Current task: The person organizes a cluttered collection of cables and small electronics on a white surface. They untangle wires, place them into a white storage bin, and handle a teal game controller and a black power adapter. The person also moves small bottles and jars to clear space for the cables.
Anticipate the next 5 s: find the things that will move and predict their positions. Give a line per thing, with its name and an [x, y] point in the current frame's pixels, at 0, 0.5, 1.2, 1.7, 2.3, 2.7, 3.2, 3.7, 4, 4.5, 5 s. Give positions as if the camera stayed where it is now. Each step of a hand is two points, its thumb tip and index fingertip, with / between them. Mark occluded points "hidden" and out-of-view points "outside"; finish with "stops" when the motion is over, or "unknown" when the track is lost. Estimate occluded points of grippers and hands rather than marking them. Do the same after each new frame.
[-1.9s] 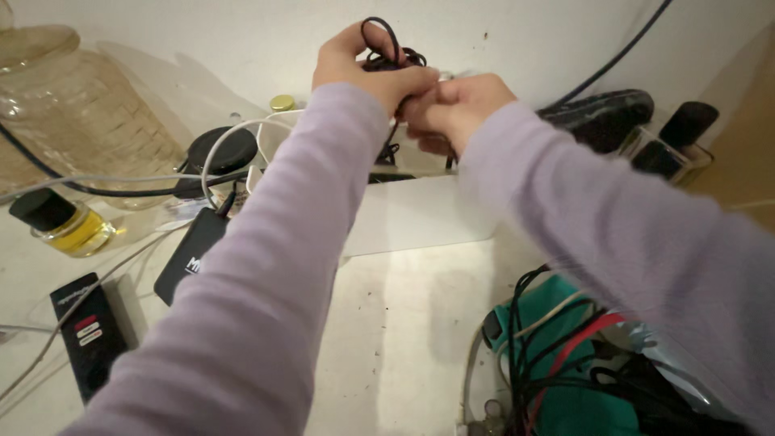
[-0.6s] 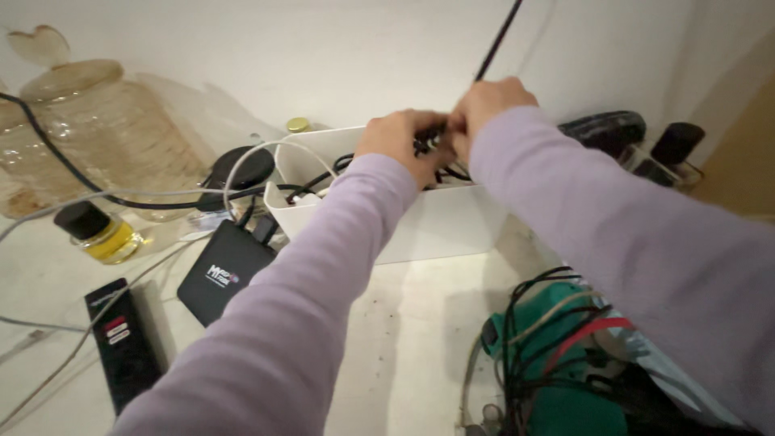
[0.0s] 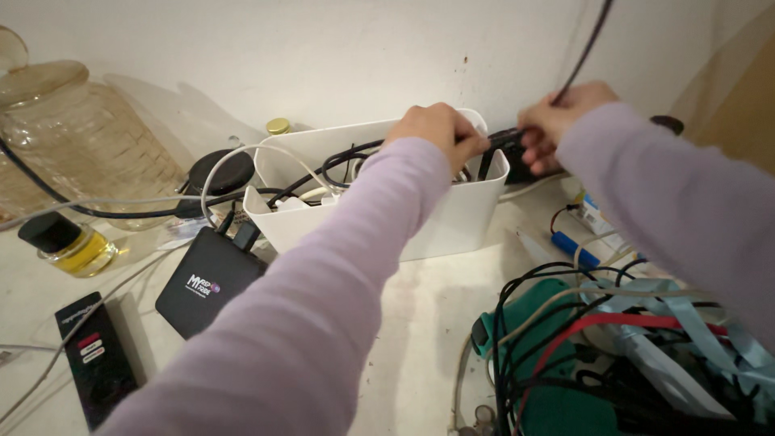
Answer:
thin black cable bundle: [363, 160] [366, 158] [370, 147] [376, 148] [398, 155] stops
white storage bin: [394, 216] [394, 216] [394, 216] [394, 216] [394, 216] [394, 216] [394, 216] [368, 212] [369, 212] [371, 216] [389, 230]
thick black cable: [573, 75] [565, 84] [566, 91] [555, 87] [498, 74] [497, 69] [552, 79] stops
thin white cable: [236, 150] [236, 150] [236, 150] [236, 150] [236, 150] [236, 150] [236, 150] [269, 156] [294, 150] [266, 162] [297, 149]
small jar with black lid: [224, 188] [224, 188] [224, 188] [224, 188] [224, 188] [224, 188] [224, 188] [224, 188] [224, 188] [224, 188] [243, 183]
left hand: [490, 145]/[476, 140] [495, 216]/[472, 140] [496, 206]/[475, 116] [511, 202]/[500, 116] [455, 102]/[455, 96] [492, 146]/[464, 89] [242, 92]/[252, 94] [259, 190]/[256, 180] [257, 189]/[275, 171] [230, 219]/[222, 217] [237, 211]/[218, 201]
right hand: [516, 113]/[521, 125] [505, 128]/[500, 141] [517, 133]/[511, 139] [521, 149]/[511, 146] [502, 150]/[491, 160] [520, 146]/[507, 133] [520, 138]/[514, 125] [418, 194]/[431, 174] [419, 193]/[433, 175] [422, 201]/[461, 187] [437, 216]/[481, 205]

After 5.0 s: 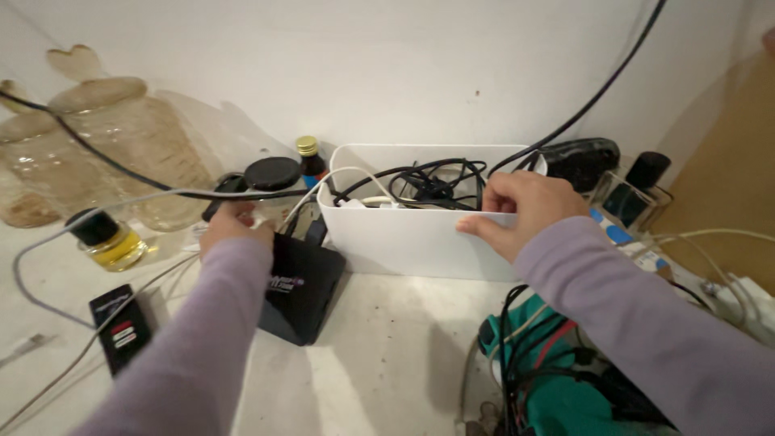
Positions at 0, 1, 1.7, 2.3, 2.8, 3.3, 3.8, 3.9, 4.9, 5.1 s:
white storage bin: [426, 236] [405, 220] [426, 230] stops
small jar with black lid: [274, 194] [241, 207] [258, 203] stops
teal game controller: [551, 369] [551, 369] [551, 369] [551, 369] [551, 369] [561, 347] [582, 266] [592, 259] [651, 247] [632, 226]
flat red cable: [557, 337] [557, 337] [557, 337] [676, 307] [602, 238] [576, 397] stops
tangle of cables and blue ribbon: [612, 375] [612, 375] [612, 375] outside outside outside stops
left hand: [266, 219]/[247, 209] [258, 220]/[218, 223] [497, 213]/[479, 197] [605, 281]/[590, 251] [533, 195]/[523, 185] [565, 290]/[507, 258] [530, 306]/[518, 329] [530, 298]/[520, 322] [429, 254]/[432, 249] [477, 201]/[458, 215]
right hand: [462, 228]/[502, 220] [437, 208]/[474, 199] [638, 266]/[665, 235] [701, 289]/[711, 279] [751, 353]/[755, 342] outside/[625, 400] [667, 329]/[662, 296] [686, 311]/[673, 290] outside outside

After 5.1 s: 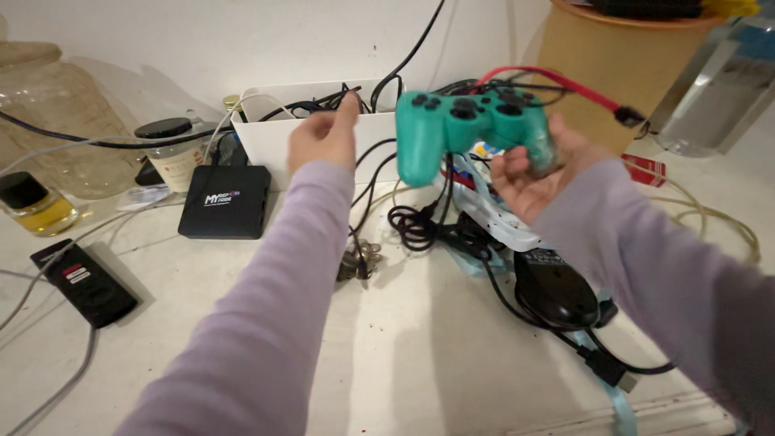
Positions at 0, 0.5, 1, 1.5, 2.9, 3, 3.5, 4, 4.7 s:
teal game controller: [472, 125] [384, 156] [386, 132] [250, 104] [242, 153] [245, 165] [242, 206] [236, 214] [274, 183]
flat red cable: [539, 71] [539, 71] [486, 72] [395, 112] [352, 265] [350, 272] [324, 220] outside [502, 16]
left hand: [353, 103]/[347, 126] [377, 141]/[372, 147] [379, 112]/[379, 120] [226, 68]/[226, 64] [191, 131]/[232, 131] [198, 144]/[238, 141] [221, 179]/[229, 177] [225, 194]/[235, 203] [241, 160]/[248, 164]
right hand: [559, 118]/[530, 142] [448, 167]/[437, 181] [466, 164]/[444, 102] [412, 140]/[410, 105] [390, 192]/[370, 187] [381, 202]/[361, 186] [385, 200]/[388, 192] [447, 39]/[449, 54] [538, 72]/[533, 82]

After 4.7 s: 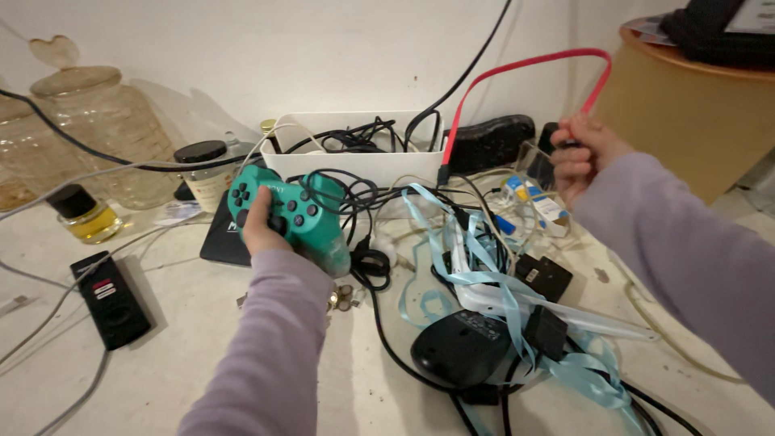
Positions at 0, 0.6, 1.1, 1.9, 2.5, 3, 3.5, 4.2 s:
teal game controller: [288, 212] [321, 222] [285, 254] stops
flat red cable: [533, 61] [566, 51] [532, 58] [560, 67] [612, 97] [602, 32] [531, 58] [610, 138]
left hand: [261, 186]/[269, 190] [338, 203]/[299, 225] [349, 186]/[304, 171] [454, 159]/[457, 146] [485, 132]/[493, 130] [480, 137]/[480, 113] [491, 178]/[492, 160] [452, 168]/[456, 162]
right hand: [578, 117]/[571, 126] [620, 123]/[609, 134] [584, 123]/[573, 131] [533, 89]/[526, 111] [542, 106]/[542, 124] [530, 126]/[523, 123] [502, 178]/[501, 187] [590, 234]/[609, 234]

